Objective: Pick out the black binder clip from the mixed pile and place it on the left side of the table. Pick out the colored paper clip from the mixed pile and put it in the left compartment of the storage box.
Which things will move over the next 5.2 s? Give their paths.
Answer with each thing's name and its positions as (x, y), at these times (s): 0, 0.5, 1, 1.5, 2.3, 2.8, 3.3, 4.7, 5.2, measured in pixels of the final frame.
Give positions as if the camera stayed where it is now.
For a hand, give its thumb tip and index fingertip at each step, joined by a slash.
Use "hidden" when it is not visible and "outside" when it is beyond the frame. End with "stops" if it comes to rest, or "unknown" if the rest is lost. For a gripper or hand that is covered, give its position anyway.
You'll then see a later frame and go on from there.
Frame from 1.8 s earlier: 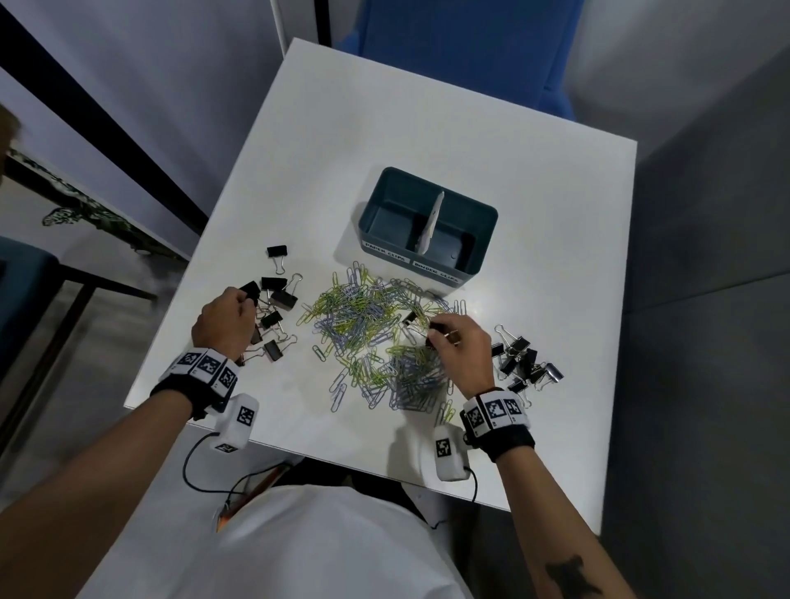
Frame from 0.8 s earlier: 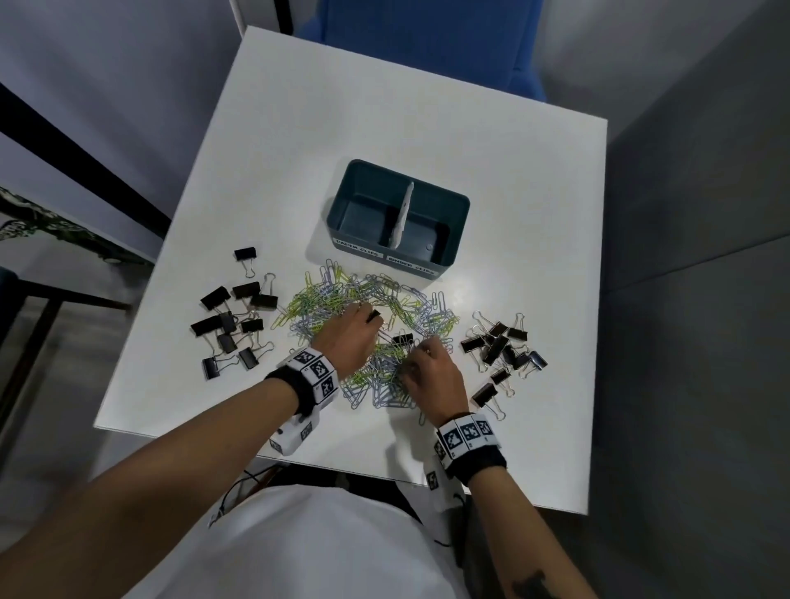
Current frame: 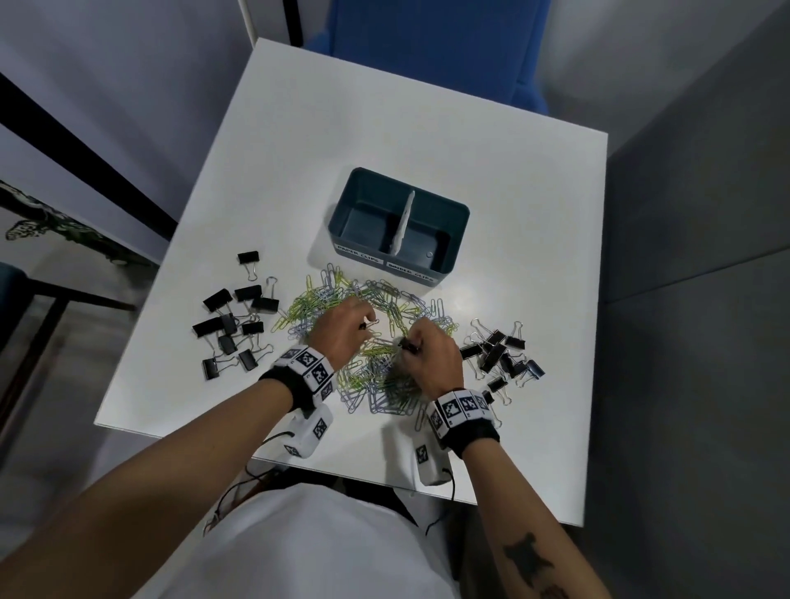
small black binder clip: (365, 325) (276, 317) (228, 324) stops
small black binder clip: (409, 347) (423, 333) (492, 343) hidden hidden hidden hidden hidden hidden
pile of colored paper clips: (370, 336) (370, 336) (370, 336) (370, 336) (375, 341) (372, 339) (366, 341) (354, 362) (359, 363)
left hand: (371, 335)/(372, 323) (287, 322)/(289, 319) (225, 328)/(228, 324) (319, 353)/(306, 317) (348, 369)/(339, 332) (343, 377)/(335, 339) (347, 305)/(322, 268) (329, 351)/(304, 317) (334, 368)/(316, 335)
right hand: (400, 350)/(412, 343) (419, 335)/(421, 327) (503, 350)/(498, 338) (442, 411)/(448, 397) (398, 390)/(405, 375) (397, 374)/(413, 352) (405, 335)/(438, 309) (348, 315)/(374, 282) (349, 370)/(350, 335)

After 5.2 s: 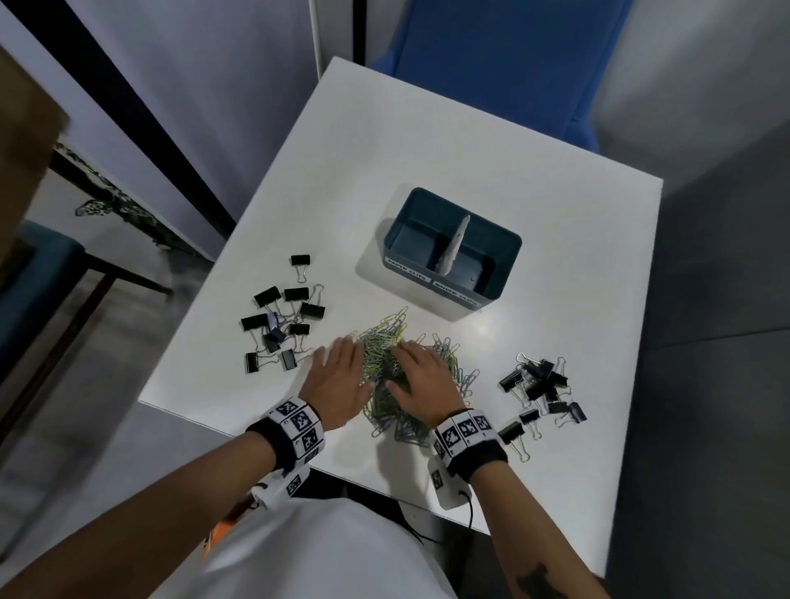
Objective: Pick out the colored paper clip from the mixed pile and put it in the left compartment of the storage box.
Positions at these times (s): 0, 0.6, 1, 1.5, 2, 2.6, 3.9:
left hand: (372, 378)/(356, 343) (355, 425)/(350, 356) (351, 407)/(349, 374) (376, 413)/(373, 370) (393, 375)/(395, 327) (398, 335)/(401, 333) (423, 366)/(424, 319)
right hand: (386, 382)/(389, 348) (416, 444)/(442, 377) (413, 435)/(436, 391) (409, 415)/(419, 406) (420, 384)/(430, 335) (440, 362)/(442, 365) (437, 371)/(464, 336)

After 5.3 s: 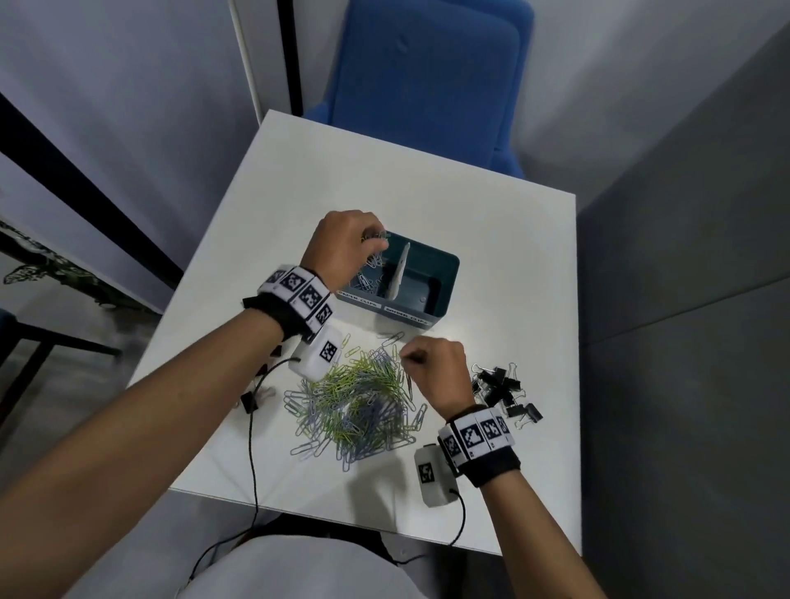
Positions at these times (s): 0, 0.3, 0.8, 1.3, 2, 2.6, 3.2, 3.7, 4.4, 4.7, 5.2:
pile of colored paper clips: (358, 403) (358, 403) (366, 404) (359, 407) (360, 404) (360, 404) (372, 415) (351, 406) (362, 409) stops
bunch of colored paper clips: (411, 361) (396, 277) hidden hidden hidden hidden hidden hidden hidden hidden hidden
bunch of colored paper clips: hidden hidden hidden hidden (414, 373) (385, 243) hidden hidden hidden hidden hidden
bunch of colored paper clips: hidden hidden hidden hidden hidden hidden hidden hidden (348, 359) (366, 272) hidden
bunch of colored paper clips: hidden hidden hidden hidden hidden hidden hidden hidden (402, 385) (414, 384) (411, 255)
left hand: (386, 244)/(381, 236) (348, 281)/(351, 286) (343, 414)/(340, 358) (347, 391)/(349, 375) (373, 254)/(374, 241) (348, 321)/(352, 317) (386, 390)/(394, 359) (328, 423)/(334, 366) (341, 365)/(351, 363) (358, 277)/(367, 273) (327, 306)/(336, 302)
right hand: (408, 361)/(400, 356) (402, 280)/(393, 276) (382, 377)/(385, 346) (390, 397)/(385, 383) (408, 380)/(404, 376) (390, 251)/(391, 238) (403, 371)/(417, 347) (362, 422)/(363, 372) (398, 392)/(395, 392) (410, 392)/(409, 393) (404, 264)/(396, 257)

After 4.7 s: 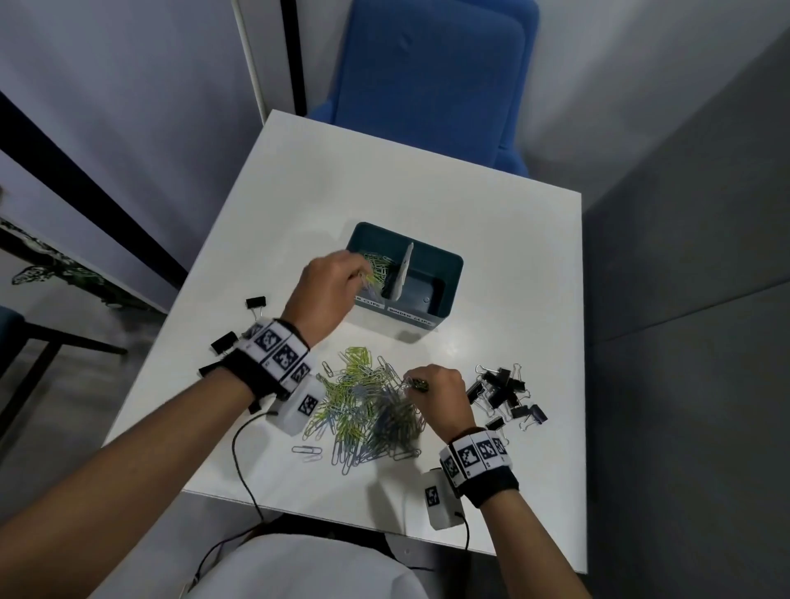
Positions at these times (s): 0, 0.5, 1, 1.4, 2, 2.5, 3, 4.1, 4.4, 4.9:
pile of colored paper clips: (368, 411) (368, 411) (368, 411) (365, 409) (371, 407) (381, 400) (376, 404) stops
bunch of colored paper clips: (417, 385) (414, 256) hidden hidden hidden hidden hidden hidden hidden hidden
bunch of colored paper clips: hidden hidden hidden hidden hidden hidden hidden (411, 339) (388, 255) hidden
left hand: (361, 278)/(370, 274) (330, 307)/(339, 303) (317, 423)/(314, 378) (315, 448)/(314, 395) (349, 462)/(341, 381) (368, 412)/(351, 359) (364, 396)/(368, 359) (382, 262)/(377, 239) (340, 322)/(343, 315) (348, 416)/(344, 361)
right hand: (413, 393)/(412, 394) (407, 264)/(400, 257) (381, 310)/(382, 291) (417, 441)/(429, 388) (406, 466)/(417, 409) (432, 357)/(459, 328) (386, 408)/(392, 375) (407, 346)/(399, 340) (393, 261)/(378, 257) (407, 411)/(432, 383)

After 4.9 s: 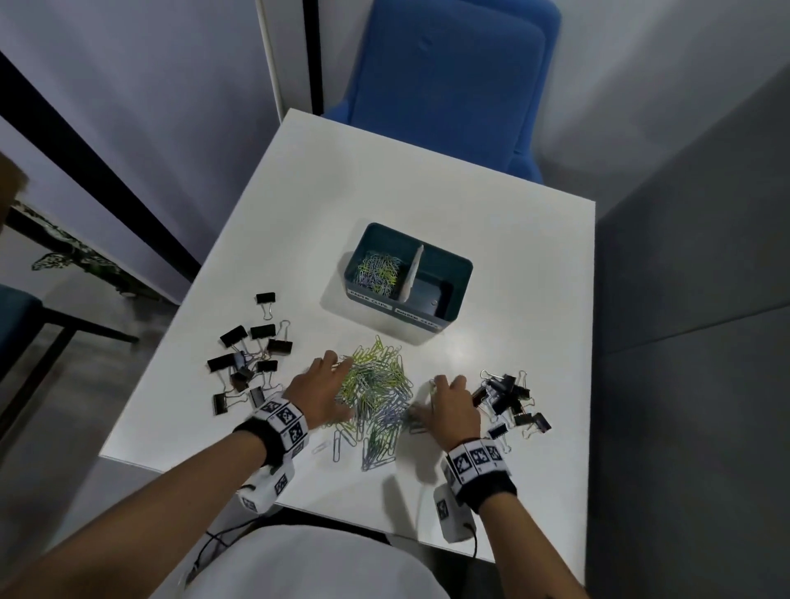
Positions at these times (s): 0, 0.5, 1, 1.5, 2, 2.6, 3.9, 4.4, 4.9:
bunch of colored paper clips: hidden hidden (416, 390) (418, 296) hidden hidden hidden hidden hidden
left hand: (351, 414)/(349, 360) (360, 395)/(360, 380) (375, 346)/(373, 340) (369, 289)/(364, 267) (362, 373)/(353, 336) (357, 408)/(380, 374) (349, 316)/(353, 308) (331, 422)/(321, 372) (342, 422)/(357, 377)
right hand: (410, 412)/(435, 386) (386, 403)/(393, 384) (404, 396)/(405, 391) (406, 302)/(405, 299) (402, 312)/(408, 305) (371, 428)/(393, 374) (413, 322)/(412, 317) (379, 303)/(388, 285) (363, 422)/(366, 378)

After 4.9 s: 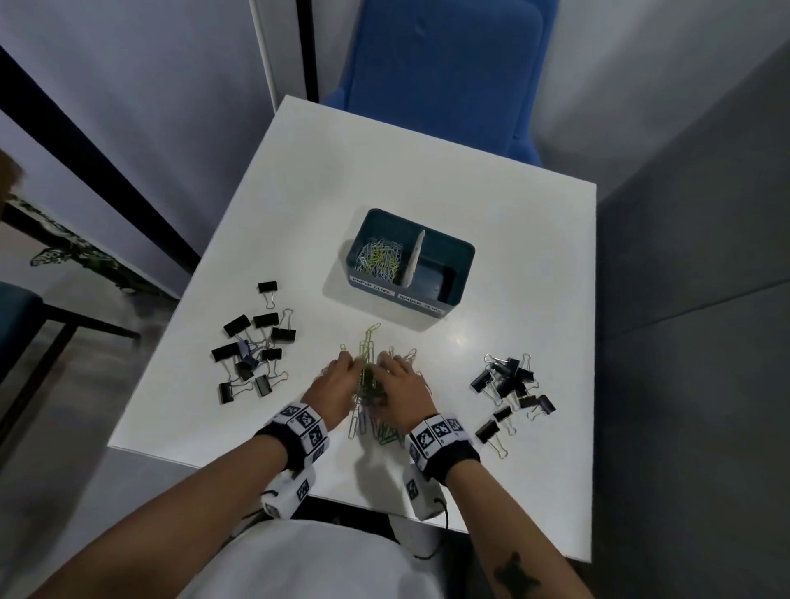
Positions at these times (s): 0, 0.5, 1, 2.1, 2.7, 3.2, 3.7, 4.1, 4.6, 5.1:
bunch of colored paper clips: hidden hidden hidden (420, 362) (403, 228) hidden hidden hidden hidden hidden
bunch of colored paper clips: hidden hidden hidden hidden hidden hidden hidden (367, 332) (378, 240) hidden
bunch of colored paper clips: hidden hidden hidden hidden hidden hidden hidden (403, 391) (416, 333) hidden
left hand: (348, 408)/(362, 363) (349, 420)/(342, 354) (364, 421)/(369, 338) (386, 272)/(387, 265) (350, 348)/(345, 331) (353, 426)/(370, 366) (351, 383)/(360, 375) (363, 346)/(362, 349) (387, 251)/(384, 237) (359, 354)/(354, 339)
right hand: (369, 407)/(370, 364) (400, 434)/(415, 384) (387, 426)/(414, 355) (413, 369)/(407, 367) (402, 234)/(402, 215) (394, 423)/(395, 365) (391, 395)/(386, 380) (404, 395)/(392, 392) (411, 338)/(402, 330) (401, 254)/(401, 242)

